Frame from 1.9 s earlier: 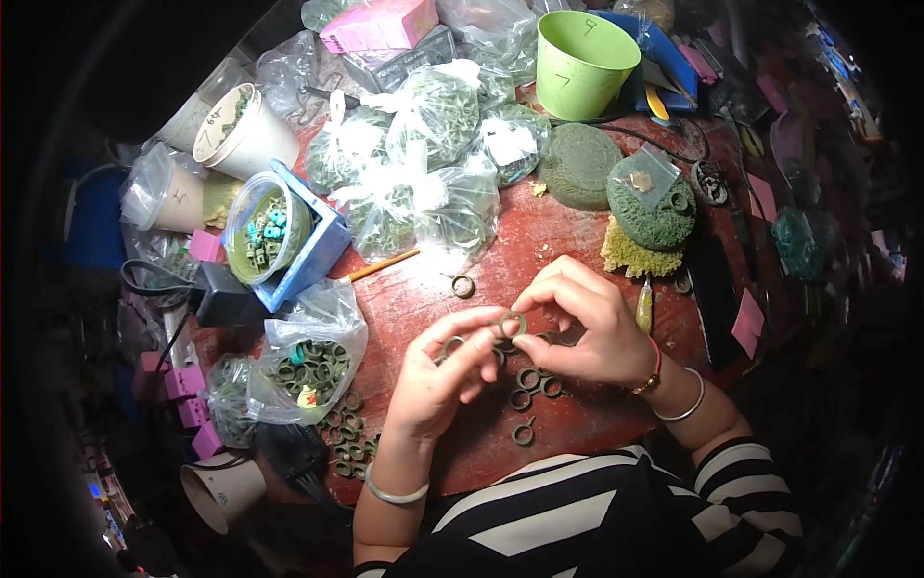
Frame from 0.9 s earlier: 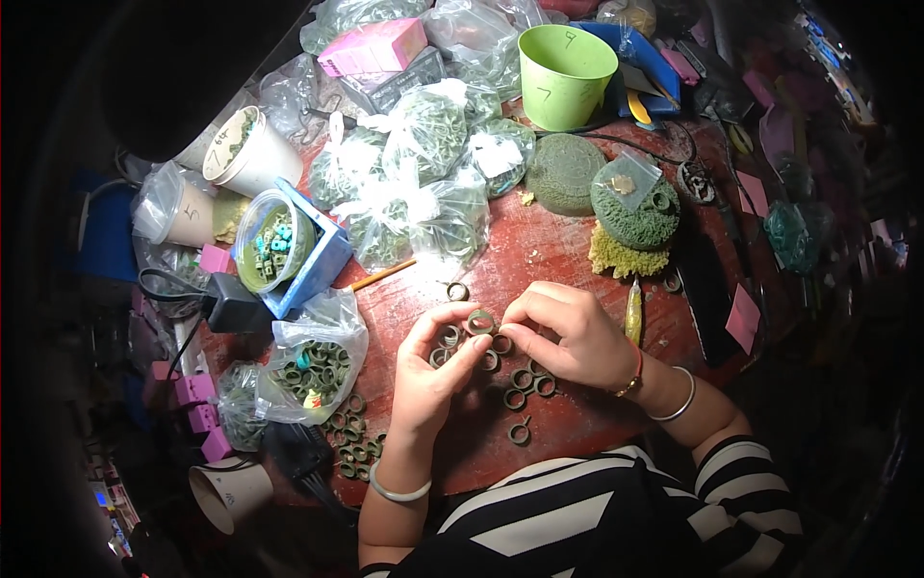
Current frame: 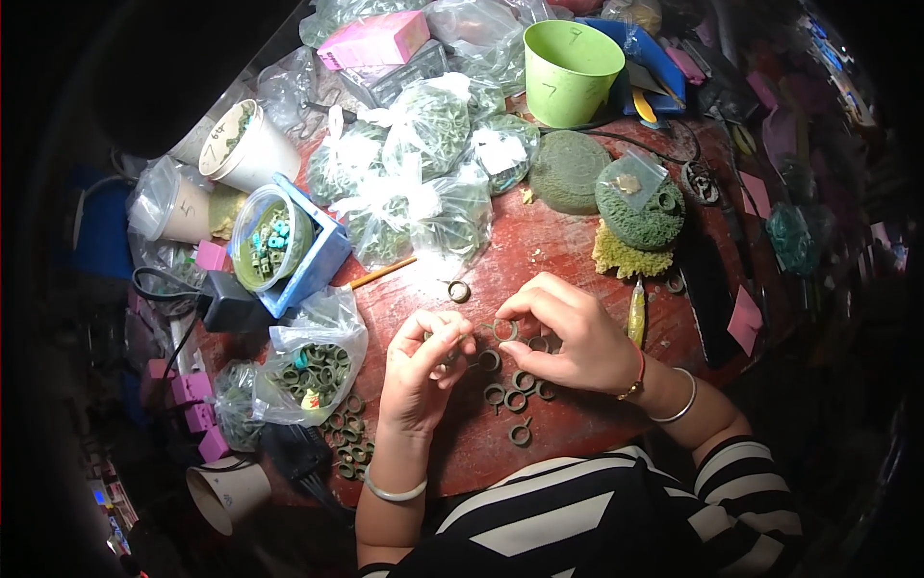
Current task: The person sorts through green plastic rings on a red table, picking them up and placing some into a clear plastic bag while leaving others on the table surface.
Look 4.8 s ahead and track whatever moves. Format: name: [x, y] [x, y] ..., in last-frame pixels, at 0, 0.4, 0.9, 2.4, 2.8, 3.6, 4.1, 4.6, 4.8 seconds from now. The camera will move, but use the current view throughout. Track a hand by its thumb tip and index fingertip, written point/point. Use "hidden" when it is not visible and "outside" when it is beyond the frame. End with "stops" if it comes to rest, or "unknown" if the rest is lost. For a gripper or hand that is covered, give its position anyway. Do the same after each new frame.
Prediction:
green plastic ring: [505, 328] [500, 341] [477, 328] hidden hidden hidden hidden hidden hidden
green plastic ring: hidden hidden hidden [486, 334] [486, 333] [459, 346] hidden hidden hidden
green plastic ring: hidden hidden hidden [520, 289] [520, 289] [522, 303] [498, 337] [490, 330] [491, 329]
left hand: [449, 333]/[445, 330] [486, 352]/[498, 332] [488, 346]/[470, 316] [491, 350]/[478, 319] [490, 352]/[479, 319] [449, 348]/[448, 324] [487, 349]/[485, 326] [484, 348]/[477, 318] [482, 346]/[480, 317]
right hand: [511, 348]/[510, 319] [511, 353]/[508, 321] [513, 333]/[512, 320] [514, 340]/[516, 326] [516, 329]/[520, 318] [526, 319]/[524, 292] [513, 348]/[502, 321] [516, 331]/[509, 313] [519, 326]/[516, 313]

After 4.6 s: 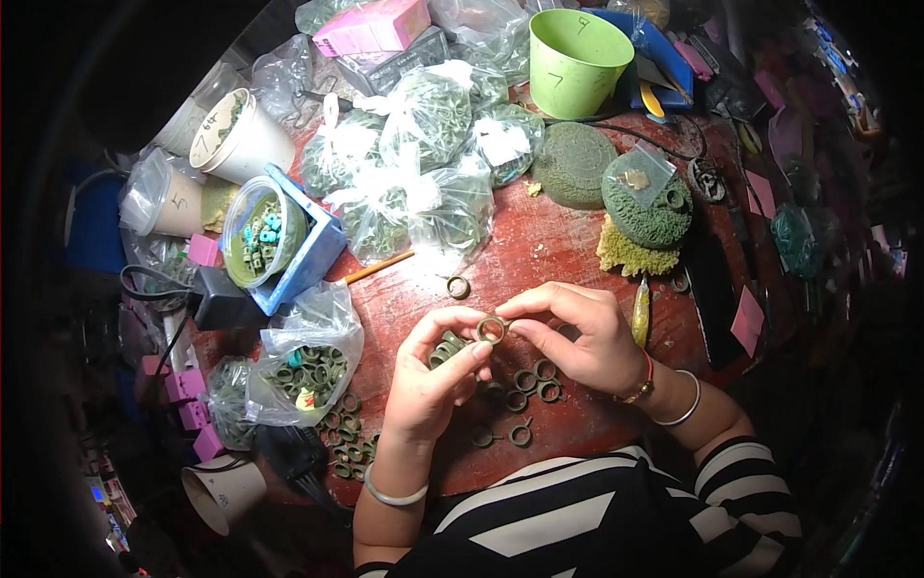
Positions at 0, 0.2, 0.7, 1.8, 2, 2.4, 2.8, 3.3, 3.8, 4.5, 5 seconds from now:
green plastic ring: [491, 329] [492, 328] [470, 333] hidden hidden hidden hidden hidden hidden hidden hidden
green plastic ring: hidden hidden hidden [506, 352] [501, 345] [485, 339] [492, 328] [490, 330] [453, 334] hidden hidden
bunch of green plastic rings: [448, 350] [449, 349] [464, 358] [475, 384] [467, 370] [446, 352] [448, 352] [451, 354] [449, 357] [458, 358] [471, 367]
left hand: [484, 348]/[477, 316] [482, 345]/[479, 315] [444, 318]/[478, 308] [485, 346]/[501, 346] [485, 340]/[492, 337] [481, 339]/[478, 330] [482, 338]/[478, 316] [484, 347]/[482, 304] [452, 331]/[456, 315] [485, 341]/[486, 329] [469, 330]/[482, 315]
right hand: [517, 330]/[510, 312] [520, 325]/[518, 312] [507, 353]/[506, 336] [515, 343]/[497, 333] [515, 336]/[492, 324] [512, 348]/[517, 344] [518, 346]/[521, 342] [518, 340]/[520, 343] [529, 372]/[527, 341] [520, 348]/[525, 315] [525, 325]/[528, 315]

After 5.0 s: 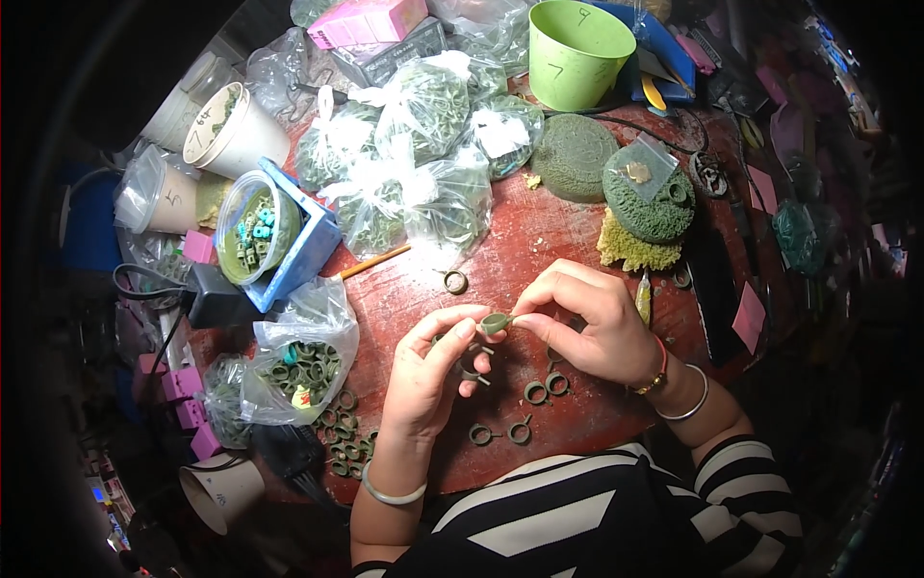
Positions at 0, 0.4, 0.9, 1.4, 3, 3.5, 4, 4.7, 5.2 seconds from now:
green plastic ring: hidden hidden [557, 330] [532, 327] [492, 331] [470, 334] hidden hidden hidden
green plastic ring: hidden [556, 360] [556, 360] [556, 360] [556, 360] [541, 341] [527, 325] [492, 327] [489, 323]
bunch of green plastic rings: [469, 364] [478, 367] [472, 358] [457, 363] [459, 352] [457, 344] [451, 350] stops
left hand: [466, 326]/[480, 311] [470, 329]/[491, 315] [449, 319]/[479, 315] [449, 324]/[460, 333] [498, 357]/[490, 309] [476, 346]/[476, 313] [484, 341]/[476, 336] [498, 343]/[484, 309] [497, 347]/[484, 306]
right hand: [524, 321]/[527, 311] [524, 317]/[527, 309] [549, 341]/[557, 315] [543, 322]/[536, 310] [523, 326]/[525, 315] [551, 358]/[554, 331] [540, 318]/[530, 310] [522, 327]/[517, 310] [520, 321]/[525, 309]

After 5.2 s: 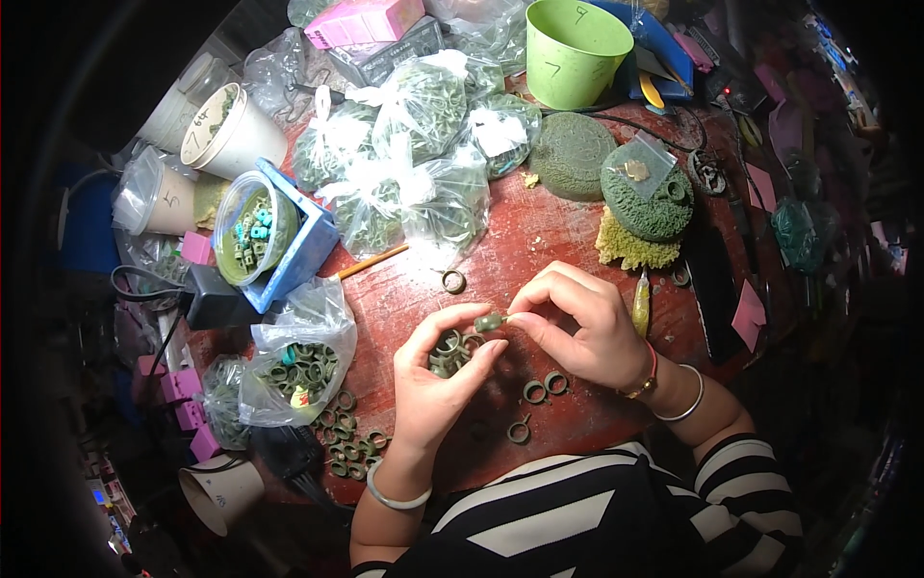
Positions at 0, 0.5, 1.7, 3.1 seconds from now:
green plastic ring: [534, 392] [534, 392] [521, 350] [496, 315]
bunch of green plastic rings: [452, 353] [452, 354] hidden [362, 405]
left hand: [496, 346]/[483, 305] [501, 349]/[487, 302] [392, 424]/[376, 388] [476, 329]/[484, 287]
right hand: [519, 320]/[524, 308] [519, 323]/[525, 315] [529, 346]/[533, 332] [526, 309]/[527, 302]

